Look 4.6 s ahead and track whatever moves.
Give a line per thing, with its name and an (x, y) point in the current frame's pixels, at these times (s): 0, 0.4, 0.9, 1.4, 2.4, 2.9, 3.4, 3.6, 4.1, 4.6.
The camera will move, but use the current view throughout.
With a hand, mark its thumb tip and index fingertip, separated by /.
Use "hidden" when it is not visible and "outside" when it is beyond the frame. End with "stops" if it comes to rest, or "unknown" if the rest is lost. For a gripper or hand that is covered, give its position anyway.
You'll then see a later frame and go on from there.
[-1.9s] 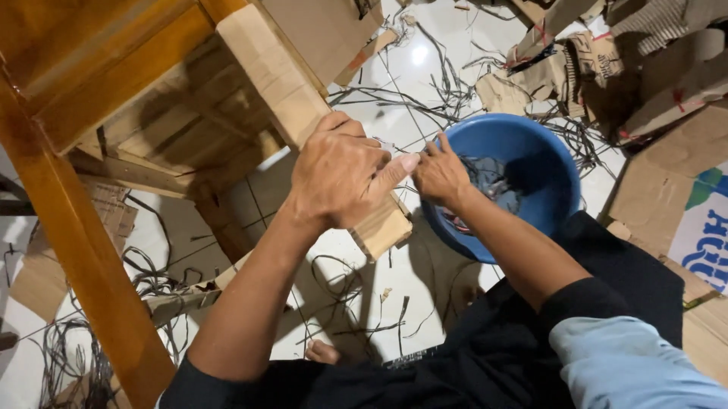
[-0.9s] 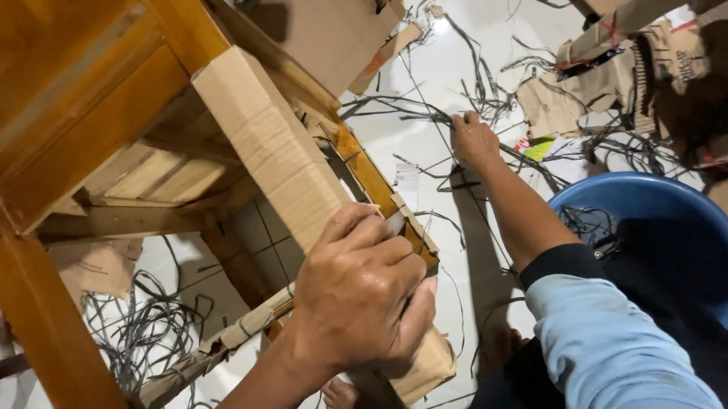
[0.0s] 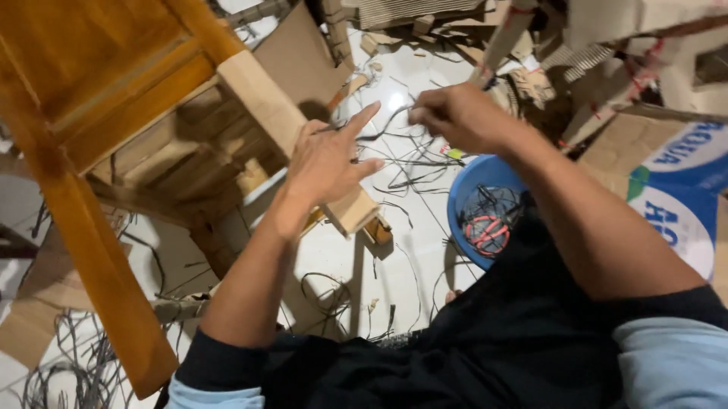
black plastic twine strand: (396, 116) (416, 109) (439, 118) (401, 155) (392, 145) (382, 172) (392, 153) (396, 151) (377, 172) (390, 158)
left hand: (379, 169)/(377, 112) (373, 142)/(360, 164) (373, 143)/(360, 165) (379, 152)/(369, 161) (377, 149)/(363, 166) (380, 154)/(364, 166) (381, 154)/(367, 167) (381, 157)/(369, 165) (380, 151)/(364, 167) (377, 154)/(361, 173)
right hand: (416, 124)/(417, 131) (474, 27)/(454, 48) (528, 51)/(523, 58) (397, 146)/(378, 84) (447, 124)/(443, 106) (390, 160)/(397, 181) (480, 108)/(470, 120) (486, 110)/(475, 100) (382, 160)/(398, 175) (427, 118)/(429, 121)

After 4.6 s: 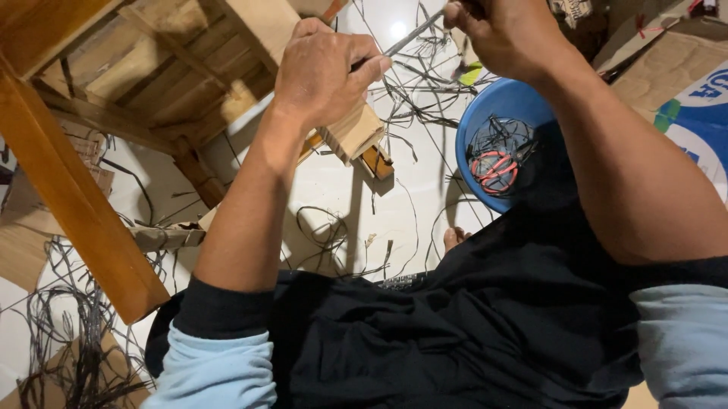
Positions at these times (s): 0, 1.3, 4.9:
black plastic twine strand: (412, 35) outside hidden
left hand: (385, 58)/(364, 84) (359, 38)/(354, 6) (401, 229)/(393, 221)
right hand: (449, 14)/(450, 18) (416, 10)/(410, 35) (656, 68)/(660, 56)

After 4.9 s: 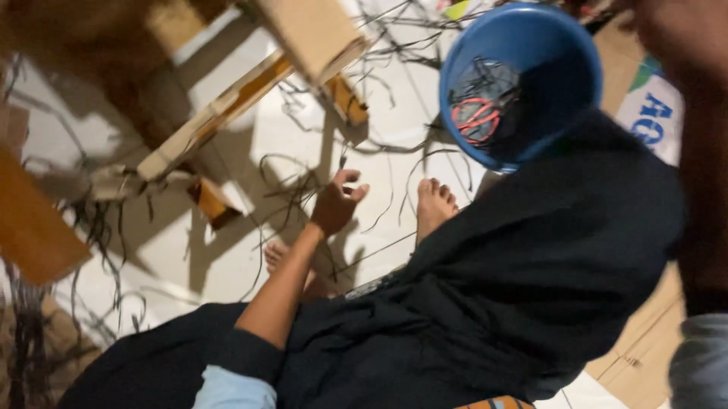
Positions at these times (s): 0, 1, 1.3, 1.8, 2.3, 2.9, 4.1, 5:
blue plastic basin with scissors and twine: (520, 86) (636, 99) (709, 133) (657, 142) stops
black plastic twine strand: hidden (494, 114) (494, 114) (494, 114) (494, 117) (458, 63) (350, 2) outside
black plastic twine strand: hidden hidden hidden hidden hidden (355, 153) (277, 112) (299, 133)
left hand: (365, 186)/(357, 177) (359, 170)/(365, 165) (327, 176)/(333, 172) (293, 194)/(298, 191) (318, 177)/(320, 177) (339, 122)/(357, 131) (206, 71)/(225, 63) outside
right hand: (637, 10)/outside (601, 174)/(609, 176) (640, 199)/(645, 197) (498, 178)/(504, 172) (483, 122)/(481, 131) (449, 49)/(458, 55) (358, 3)/(367, 17) outside

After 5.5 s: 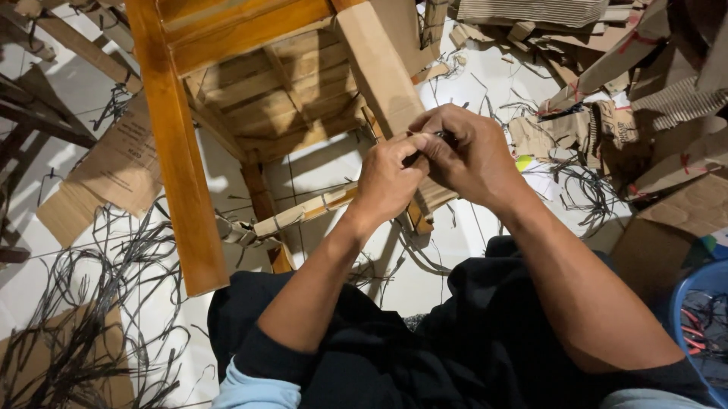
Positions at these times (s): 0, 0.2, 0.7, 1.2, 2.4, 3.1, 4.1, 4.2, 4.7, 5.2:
black plastic twine strand: (425, 139) (431, 143) (438, 151) (444, 154) (440, 149) (427, 152) (424, 166) (423, 166) (429, 165) (434, 159)
black plastic twine strand: (412, 244) (411, 245) (412, 246) (416, 249) (416, 250) (417, 253) stops
left hand: (430, 155)/(434, 150) (431, 154)/(435, 155) (432, 152)/(435, 163) (430, 148)/(436, 161) (432, 142)/(436, 160) (417, 128)/(421, 155) (428, 178)/(422, 155) (426, 175)/(422, 158) (416, 179)/(416, 181) (400, 157)/(409, 169)
right hand: (413, 139)/(424, 146) (426, 122)/(433, 141) (443, 142)/(443, 153) (443, 141)/(447, 157) (499, 113)/(498, 100) (431, 163)/(429, 141) (421, 165)/(423, 177) (422, 162)/(426, 176) (440, 157)/(444, 160) (484, 134)/(476, 160)

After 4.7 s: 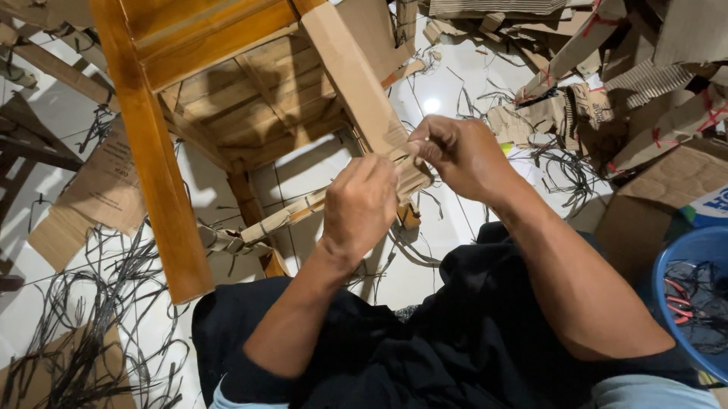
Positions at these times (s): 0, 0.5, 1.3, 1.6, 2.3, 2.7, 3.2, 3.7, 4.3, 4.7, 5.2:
black plastic twine strand: (403, 158) (406, 151) (395, 162) (400, 158) (383, 163) (385, 168) (420, 134) (423, 115) (429, 146) (416, 151) (439, 125)
black plastic twine strand: (402, 245) (401, 246) (401, 242) (404, 241) (404, 239) (403, 237) (402, 236) (408, 233) (419, 233) (417, 241) (423, 236)
left hand: (392, 172)/(392, 175) (372, 151)/(382, 163) (367, 158)/(377, 175) (365, 145)/(376, 163) (367, 129)/(374, 148) (373, 122)/(386, 126) (413, 144)/(416, 143) (414, 139)/(415, 147) (413, 134)/(411, 145) (415, 134)/(416, 151) (422, 133)/(424, 137)
right hand: (412, 149)/(416, 151) (451, 123)/(447, 148) (429, 90)/(428, 111) (442, 88)/(438, 109) (390, 123)/(388, 132) (393, 124)/(391, 145) (432, 94)/(431, 110) (440, 98)/(425, 110) (449, 136)/(450, 162) (438, 116)/(439, 132) (465, 114)/(462, 140)

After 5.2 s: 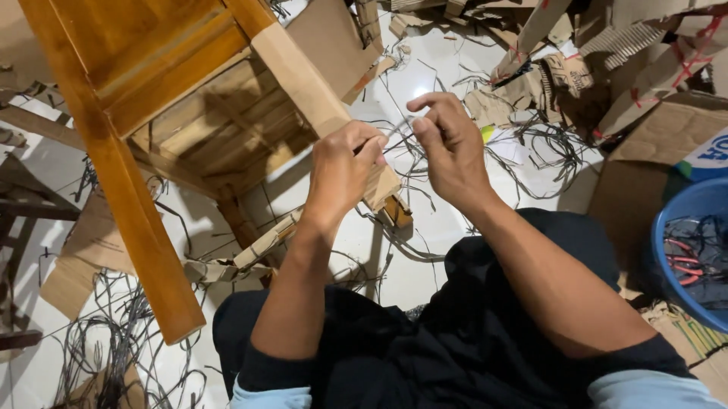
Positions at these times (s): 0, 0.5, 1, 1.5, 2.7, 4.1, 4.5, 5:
black plastic twine strand: (397, 130) (383, 116) (385, 143) (380, 142) (379, 153) stops
left hand: (383, 139)/(386, 142) (383, 144)/(386, 151) (380, 142)/(385, 148) (370, 135)/(381, 142) (371, 164)/(356, 117) (376, 157)/(369, 125) (374, 155)/(367, 125) (362, 164)/(356, 156)
right hand: (418, 115)/(421, 141) (414, 83)/(418, 77) (391, 148)/(392, 143) (382, 148)/(384, 153) (387, 147)/(382, 149) (377, 145)/(377, 149) (379, 147)/(380, 151) (393, 147)/(397, 157)

